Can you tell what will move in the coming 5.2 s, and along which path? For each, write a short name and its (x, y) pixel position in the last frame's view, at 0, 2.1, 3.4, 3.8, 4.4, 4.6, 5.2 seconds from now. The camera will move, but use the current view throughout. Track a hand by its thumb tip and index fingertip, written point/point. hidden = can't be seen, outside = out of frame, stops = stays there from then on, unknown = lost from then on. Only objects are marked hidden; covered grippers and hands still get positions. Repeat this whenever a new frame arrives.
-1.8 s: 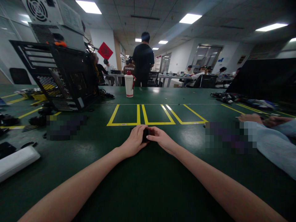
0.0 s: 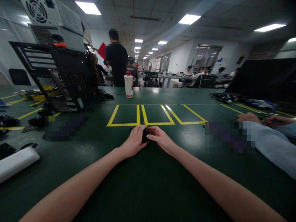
black computer mouse: (145, 136) hidden hidden hidden (96, 192) (130, 155) (142, 130)

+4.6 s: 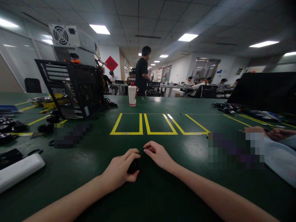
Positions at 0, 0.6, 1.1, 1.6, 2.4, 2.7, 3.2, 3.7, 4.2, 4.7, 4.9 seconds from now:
black computer mouse: (133, 165) (145, 139) (146, 141) (144, 144) stops
left hand: (135, 171)/(140, 157) (151, 146)/(148, 131) (150, 150)/(148, 133) (148, 153)/(148, 135) (147, 153)/(147, 136) stops
right hand: (146, 149)/(144, 148) (148, 138)/(147, 135) (150, 141)/(147, 136) (148, 145)/(146, 138) (148, 142)/(146, 139) (147, 144)/(146, 140) (147, 142)/(146, 140) (147, 145)/(146, 141) stops

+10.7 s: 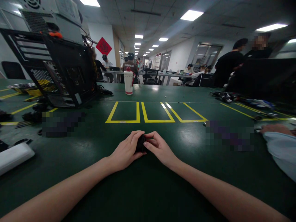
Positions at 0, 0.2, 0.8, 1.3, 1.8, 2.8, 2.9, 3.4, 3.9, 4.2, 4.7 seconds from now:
right hand: (146, 143)/(145, 139) (146, 147)/(144, 139) stops

